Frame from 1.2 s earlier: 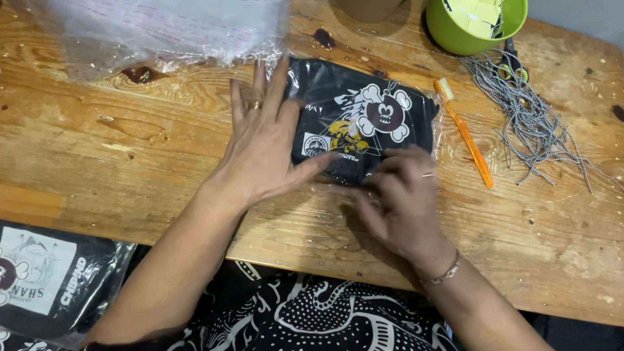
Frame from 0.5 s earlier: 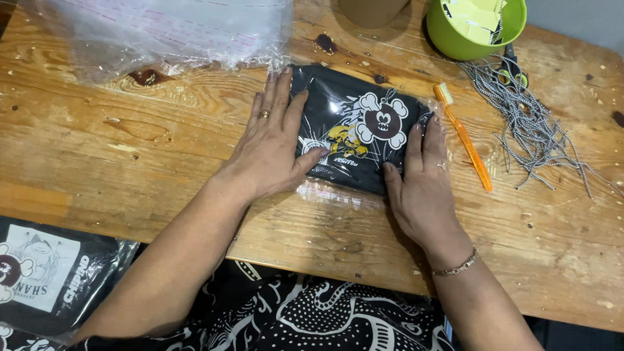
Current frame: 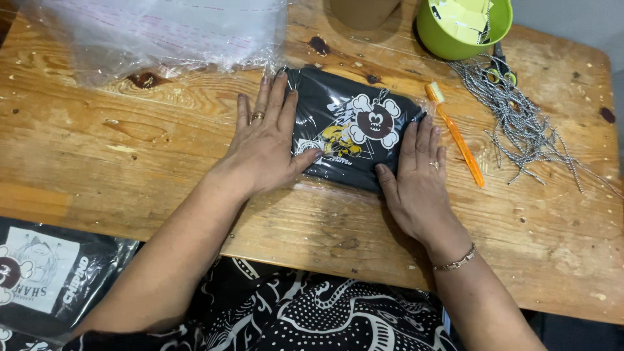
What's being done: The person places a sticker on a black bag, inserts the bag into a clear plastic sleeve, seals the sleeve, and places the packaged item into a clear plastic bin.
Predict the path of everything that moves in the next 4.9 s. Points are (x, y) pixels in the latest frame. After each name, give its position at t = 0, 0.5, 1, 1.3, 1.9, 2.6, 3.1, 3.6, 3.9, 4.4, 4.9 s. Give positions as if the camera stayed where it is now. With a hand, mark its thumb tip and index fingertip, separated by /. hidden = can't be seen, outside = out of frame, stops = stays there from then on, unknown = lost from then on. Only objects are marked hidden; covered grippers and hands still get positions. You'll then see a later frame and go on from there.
black printed pouch in clear plastic sleeve: (349, 130) (341, 131) (344, 131) (343, 132) (343, 133) (344, 134) (342, 131) (344, 132) (332, 151) (340, 156) (331, 159)
left hand: (320, 152)/(295, 90) (363, 107)/(345, 63) (351, 120)/(343, 82) (351, 123)/(341, 86) (351, 125)/(339, 90) (345, 117)/(343, 81) (291, 104)/(254, 87) (286, 121)/(259, 104) (286, 187)/(262, 183) (309, 151)/(314, 110) (350, 195)/(325, 126)
right hand: (381, 168)/(412, 124) (374, 109)/(394, 73) (364, 126)/(382, 90) (361, 126)/(382, 93) (356, 130)/(382, 97) (368, 135)/(387, 96) (391, 147)/(418, 111) (404, 175)/(426, 167) (402, 133)/(405, 126) (302, 218)/(313, 156) (359, 137)/(367, 98)

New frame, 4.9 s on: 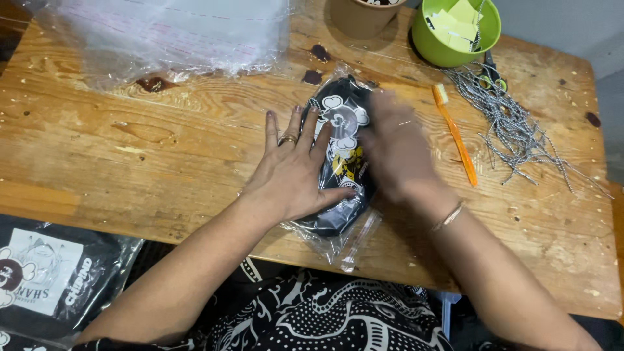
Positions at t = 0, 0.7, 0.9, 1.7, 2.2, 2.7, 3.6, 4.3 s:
left hand: (353, 193)/(328, 128) (355, 188)/(324, 125) (341, 182)/(314, 120) (286, 118)/(283, 125) (300, 122)/(274, 110) (312, 110)/(287, 79) (350, 128)/(354, 96) (282, 82)/(253, 66)
right hand: (361, 137)/(368, 101) (330, 118)/(345, 81) (337, 135)/(364, 91) (365, 156)/(380, 156) (381, 158)/(387, 161) (357, 172)/(383, 135) (305, 219)/(318, 164) (389, 205)/(422, 171)

